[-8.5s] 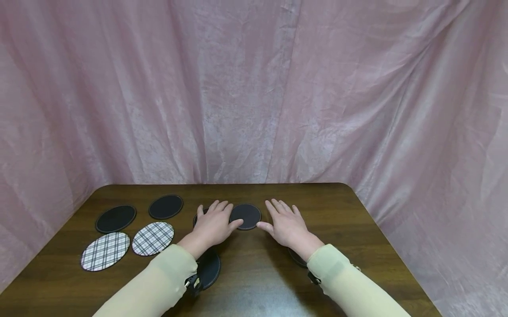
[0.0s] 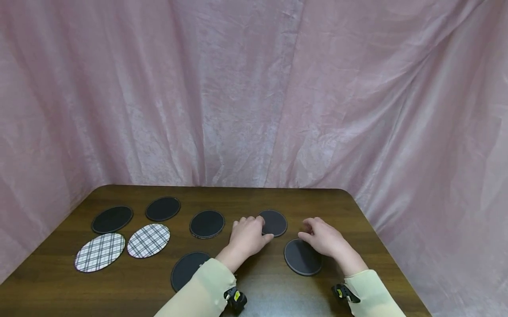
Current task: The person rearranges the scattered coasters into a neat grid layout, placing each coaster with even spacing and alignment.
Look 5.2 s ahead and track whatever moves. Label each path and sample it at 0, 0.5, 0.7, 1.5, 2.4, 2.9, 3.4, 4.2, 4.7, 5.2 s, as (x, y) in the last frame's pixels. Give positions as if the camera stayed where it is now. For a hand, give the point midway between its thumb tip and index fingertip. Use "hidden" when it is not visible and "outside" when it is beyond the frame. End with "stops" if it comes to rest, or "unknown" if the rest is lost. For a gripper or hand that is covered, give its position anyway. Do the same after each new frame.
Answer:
round dark brown coaster: (303, 256) (303, 256) (303, 256) (304, 257) (300, 253) (285, 249) (278, 253) stops
left hand: (266, 231) (276, 243) (282, 250) (286, 260) (284, 254) (270, 251) (262, 257) stops
right hand: (298, 228) (309, 240) (311, 246) (311, 250) (308, 240) (295, 238) (288, 243) stops

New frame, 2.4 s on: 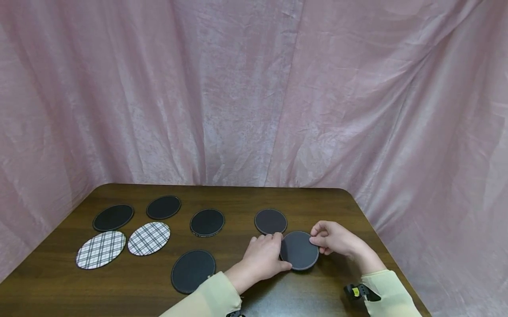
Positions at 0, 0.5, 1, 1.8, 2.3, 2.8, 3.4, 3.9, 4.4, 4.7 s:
round dark brown coaster: (299, 251) (285, 246) (276, 251) (277, 253) (276, 253) (277, 254) (250, 251) stops
left hand: (283, 253) (270, 249) (262, 255) (263, 258) (263, 258) (264, 258) (262, 242) (236, 225) (213, 216) (203, 214)
right hand: (308, 238) (294, 236) (288, 242) (288, 244) (287, 244) (288, 242) (288, 236) (269, 229) (240, 226) (227, 222)

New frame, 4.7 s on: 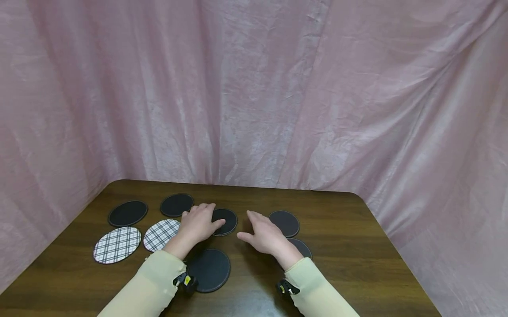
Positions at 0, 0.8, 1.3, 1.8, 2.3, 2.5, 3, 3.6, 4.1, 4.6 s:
round black coaster: (223, 221) (223, 221) (221, 221) (221, 221) (232, 215) (242, 215) (251, 216) (249, 218) stops
left hand: (217, 213) (211, 219) (210, 223) (209, 220) (221, 214) (231, 216) (239, 218) (237, 221) stops
right hand: (241, 222) (230, 222) (230, 223) (232, 223) (246, 213) (256, 211) (262, 217) (261, 220) stops

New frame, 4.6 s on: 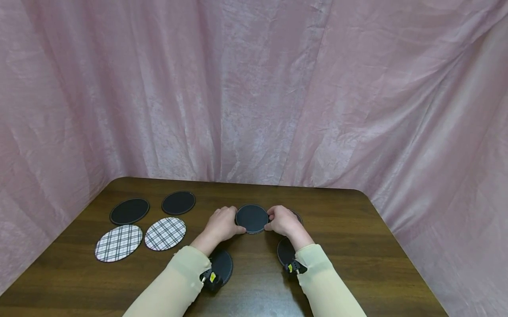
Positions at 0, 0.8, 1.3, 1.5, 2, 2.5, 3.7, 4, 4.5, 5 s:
round black coaster: (220, 267) (220, 267) (220, 267) (220, 267) (220, 267) (220, 267) (214, 271) (221, 269) (243, 261) (256, 254)
left hand: (239, 222) (239, 218) (228, 226) (222, 234) (212, 251) (205, 260) (206, 258) (211, 257) (232, 249) (242, 245)
right hand: (264, 220) (265, 218) (261, 224) (256, 232) (241, 246) (227, 256) (227, 260) (232, 256) (251, 248) (263, 244)

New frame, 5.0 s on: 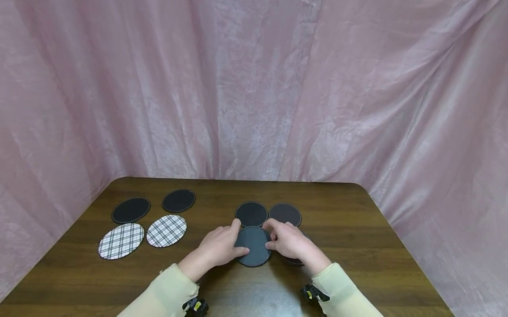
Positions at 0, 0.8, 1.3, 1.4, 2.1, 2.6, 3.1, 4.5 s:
left hand: (242, 240) (243, 244) (244, 246) (244, 246) (245, 245) (245, 245) (242, 239) (182, 207)
right hand: (262, 238) (264, 238) (264, 245) (264, 245) (264, 244) (264, 244) (262, 240) (206, 214)

